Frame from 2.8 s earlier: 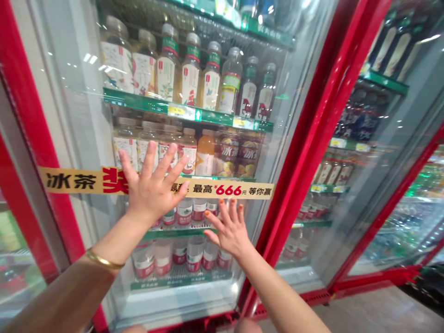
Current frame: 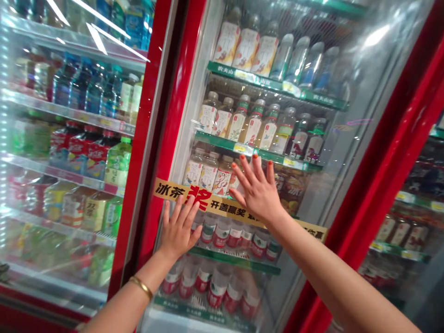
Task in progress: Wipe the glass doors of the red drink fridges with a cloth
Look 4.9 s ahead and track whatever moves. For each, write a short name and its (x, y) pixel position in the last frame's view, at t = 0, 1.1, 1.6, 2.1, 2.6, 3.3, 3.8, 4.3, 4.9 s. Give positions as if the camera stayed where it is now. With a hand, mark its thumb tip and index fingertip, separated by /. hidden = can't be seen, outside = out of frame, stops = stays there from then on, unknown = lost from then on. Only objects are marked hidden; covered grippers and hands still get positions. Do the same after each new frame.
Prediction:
small white wiping cloth: hidden hidden hidden (240, 204) (270, 207) (263, 232) (278, 236) (292, 240) (305, 224)
left hand: (200, 223)/(198, 203) (202, 226)/(196, 202) (200, 226)/(197, 203) (199, 224)/(197, 203) (199, 223)/(197, 203) (223, 217)/(230, 199) stops
right hand: (224, 192)/(223, 166) (206, 231)/(204, 206) (209, 228)/(205, 205) (231, 227)/(231, 208) (231, 228)/(253, 207) (232, 233)/(244, 210) (242, 244)/(255, 224) (259, 250)/(281, 234) (261, 237)/(285, 223)

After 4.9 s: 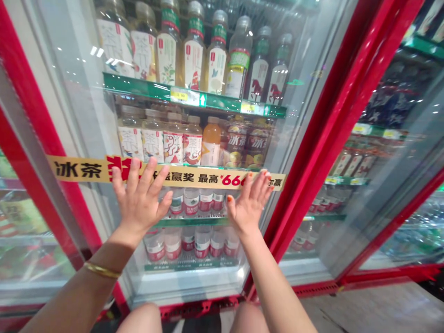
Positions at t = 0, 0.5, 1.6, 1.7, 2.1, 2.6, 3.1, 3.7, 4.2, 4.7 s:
small white wiping cloth: (263, 177) (248, 180) (236, 224) (260, 217) (234, 227) (232, 230) (241, 224) (233, 192) (188, 172) (166, 171)
left hand: (172, 192)/(166, 169) (171, 192)/(167, 168) (199, 210)/(205, 192) (199, 210)/(205, 192) (183, 214)/(191, 200) (165, 217)/(165, 203) (166, 217)/(165, 203) (158, 223)/(151, 207) (147, 232)/(119, 216) (147, 228)/(118, 214)
right hand: (222, 199)/(242, 180) (213, 205)/(229, 186) (211, 232)/(227, 214) (227, 224)/(248, 211) (214, 236)/(225, 221) (212, 241)/(221, 227) (220, 233)/(230, 220) (204, 213)/(213, 197) (171, 207)/(164, 185) (154, 212)/(141, 185)

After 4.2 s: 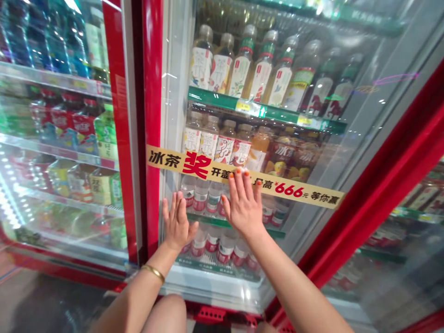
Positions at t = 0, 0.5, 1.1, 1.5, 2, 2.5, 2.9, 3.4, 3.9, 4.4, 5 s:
small white wiping cloth: (240, 174) (220, 170) hidden hidden hidden hidden hidden hidden hidden (311, 195) (274, 171)
left hand: (197, 222)/(182, 202) (197, 219)/(181, 200) (199, 216)/(199, 202) (200, 216)/(201, 203) (232, 204)/(242, 188) (231, 205)/(242, 190) (230, 205)/(239, 189) (231, 205)/(241, 190) (232, 205)/(242, 191) (222, 195)/(229, 177) (222, 189)/(227, 170)
right hand: (219, 203)/(221, 182) (204, 205)/(202, 179) (209, 229)/(204, 210) (241, 213)/(250, 194) (253, 217)/(274, 202) (244, 226)/(257, 208) (256, 209)/(276, 190) (261, 212)/(281, 193) (276, 209)/(299, 194) (272, 202)/(294, 184) (244, 192)/(270, 169)

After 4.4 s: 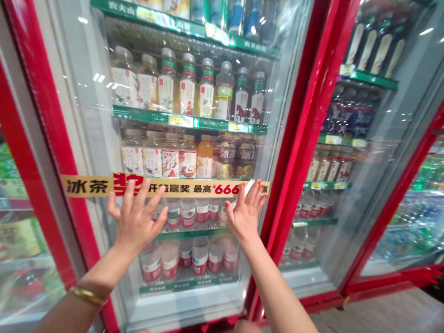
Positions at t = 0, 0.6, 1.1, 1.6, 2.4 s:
small white wiping cloth: (249, 189) (215, 174) (191, 178) (186, 160) (176, 126)
left hand: (169, 208)/(165, 190) (168, 203)/(163, 184) (167, 203)/(156, 184) (149, 212)/(140, 195) (144, 214)/(132, 198)
right hand: (221, 202)/(234, 183) (193, 199)/(210, 174) (183, 203)/(187, 177) (164, 209)/(163, 179) (165, 165)/(162, 135)

